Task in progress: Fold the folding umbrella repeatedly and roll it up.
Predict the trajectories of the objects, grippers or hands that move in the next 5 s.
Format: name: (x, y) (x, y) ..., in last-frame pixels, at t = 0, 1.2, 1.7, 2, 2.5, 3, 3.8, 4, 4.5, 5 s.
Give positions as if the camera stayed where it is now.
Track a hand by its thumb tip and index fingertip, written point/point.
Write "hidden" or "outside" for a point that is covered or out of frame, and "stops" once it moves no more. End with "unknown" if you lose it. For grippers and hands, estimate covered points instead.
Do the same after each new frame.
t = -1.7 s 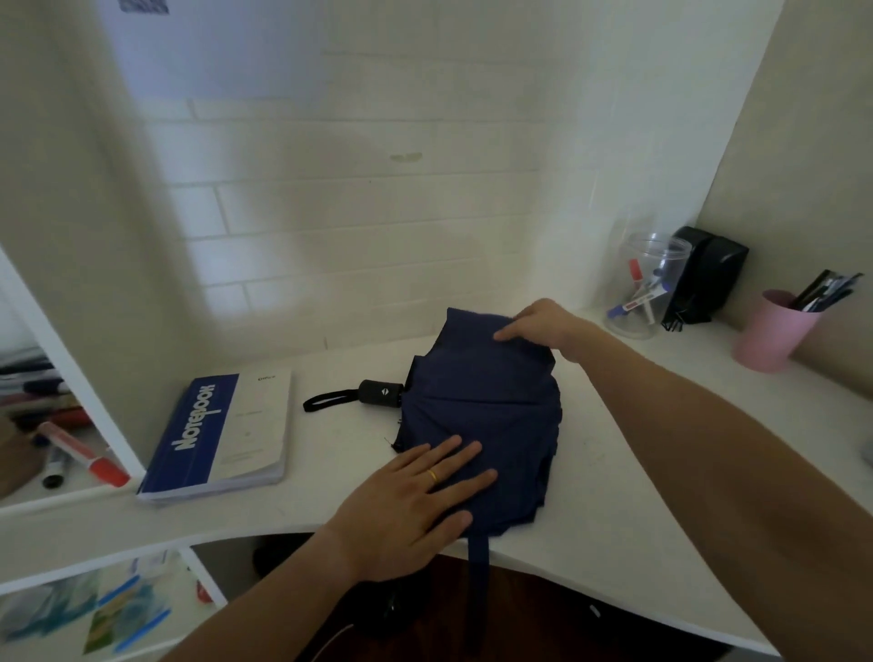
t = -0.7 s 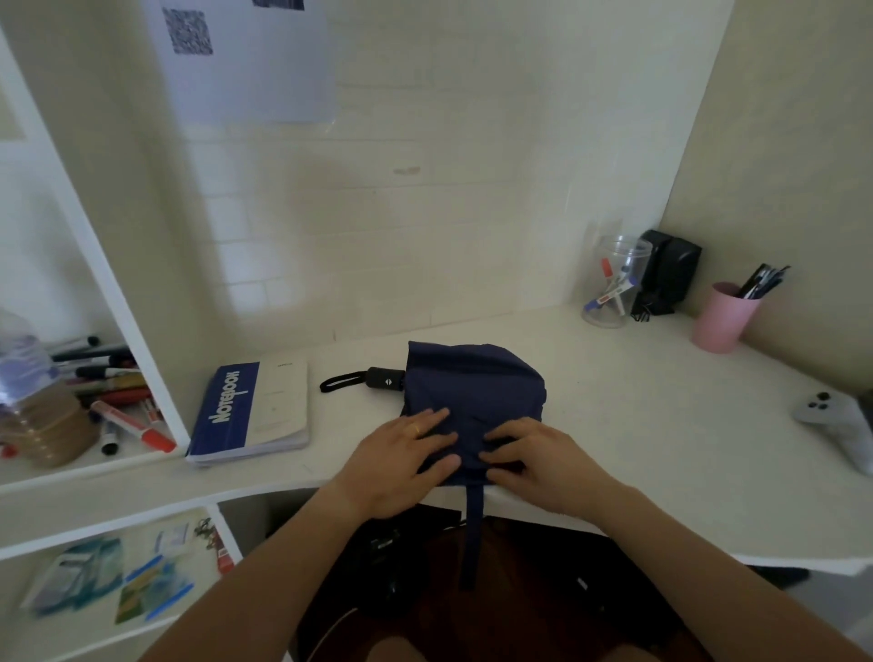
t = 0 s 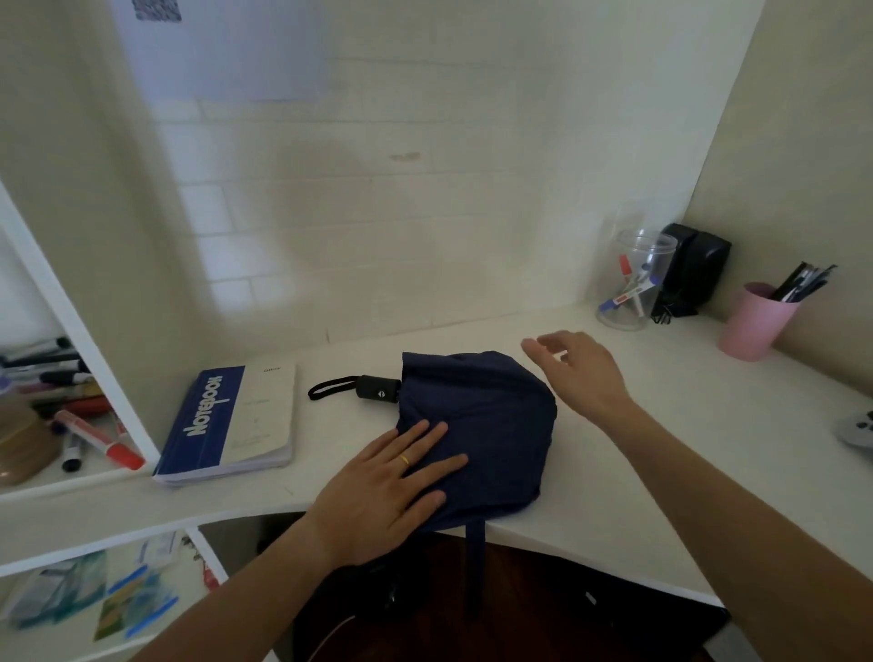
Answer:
navy blue folding umbrella: (472, 420) (469, 416) (471, 426) (475, 427) (472, 433) (467, 436) (468, 442) (466, 443) (462, 446) (463, 452)
left hand: (443, 490)/(465, 447) (452, 493)/(467, 452) (434, 389)/(406, 392) (440, 387)/(441, 390) (433, 394)/(438, 405) (427, 414)/(438, 430) (424, 439)/(411, 470) (418, 457)/(400, 476) (407, 429)/(416, 444) (403, 437)/(408, 464)
right hand: (524, 343)/(534, 348) (498, 342)/(513, 329) (519, 375)/(527, 370) (520, 387)/(529, 378) (528, 400)/(531, 395) (537, 422)/(534, 414) (521, 455)/(547, 442) (520, 470)/(543, 459) (514, 473)/(528, 440) (536, 450)/(531, 457)

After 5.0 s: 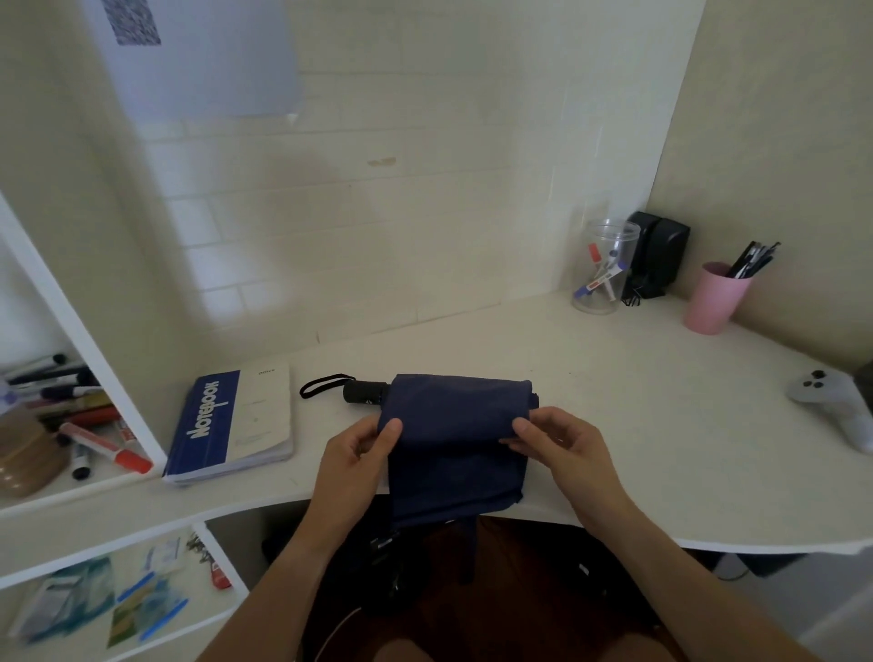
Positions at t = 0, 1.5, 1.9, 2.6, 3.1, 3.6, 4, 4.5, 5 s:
navy blue folding umbrella: (453, 431) (456, 408) (456, 402) (458, 406) (449, 414) (447, 424) (457, 431) (465, 428) (477, 432)
left hand: (397, 421)/(404, 446) (451, 452)/(455, 423) (474, 430)/(467, 428) (480, 453)/(474, 443) (476, 492)/(480, 444) (480, 490)/(484, 458) (445, 433)/(446, 397) (459, 432)/(457, 396) (493, 428)/(475, 395)
right hand: (519, 424)/(515, 431) (515, 449)/(492, 422) (472, 371)/(476, 346) (470, 403)/(471, 384) (481, 427)/(474, 393) (481, 422)/(474, 397) (483, 431)/(476, 405) (508, 429)/(499, 404) (518, 443)/(518, 424)

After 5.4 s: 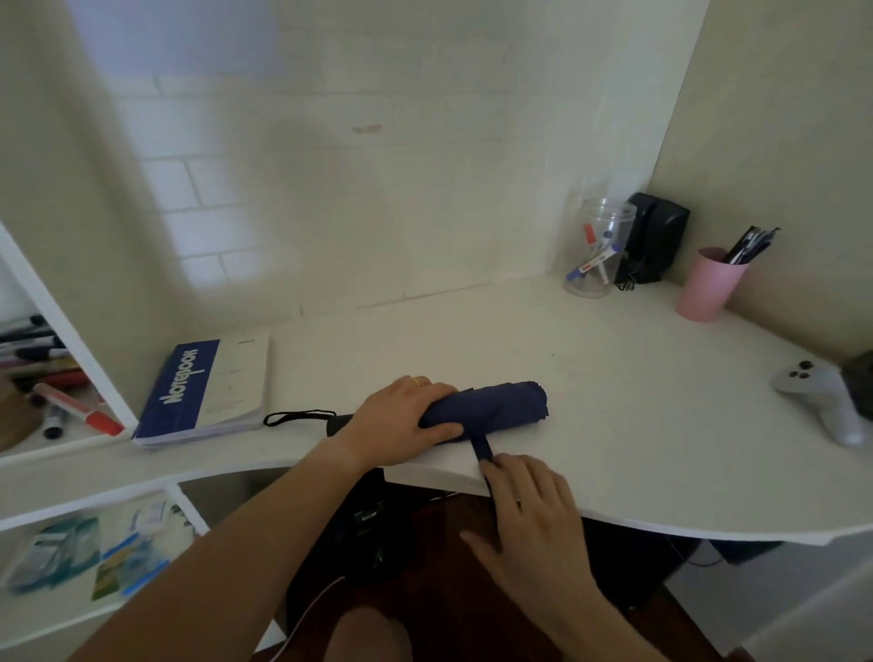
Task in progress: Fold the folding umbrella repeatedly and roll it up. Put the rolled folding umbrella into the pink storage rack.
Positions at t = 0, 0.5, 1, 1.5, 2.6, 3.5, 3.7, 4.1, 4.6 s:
navy blue folding umbrella: (464, 412) (480, 420) (477, 440) (481, 428) (474, 434) (479, 356) (480, 362) (493, 362) (573, 412)
left hand: (460, 422)/(457, 390) (470, 434)/(473, 399) (472, 453)/(485, 412) (457, 439)/(475, 417) (478, 453)/(470, 412) (500, 294)/(502, 319) (504, 276)/(500, 286) (537, 287)/(521, 296) (501, 348)/(474, 329)
right hand: (466, 543)/(487, 479) (503, 478)/(496, 468) (506, 414)/(502, 407) (506, 451)/(493, 437) (495, 419)/(491, 416) (474, 417)/(509, 348) (502, 403)/(493, 406) (538, 380)/(521, 453) (638, 429)/(643, 460)

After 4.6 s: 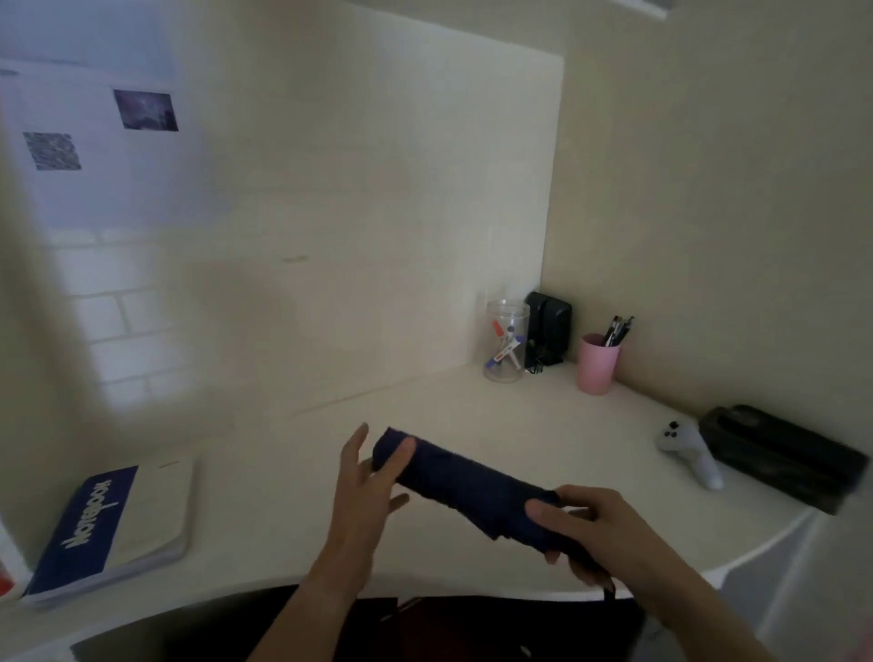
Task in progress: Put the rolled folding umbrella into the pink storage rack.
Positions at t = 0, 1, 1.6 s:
navy blue folding umbrella: (480, 494) outside outside
left hand: (416, 444)/(394, 428) outside outside
right hand: (527, 502)/(540, 529) outside outside

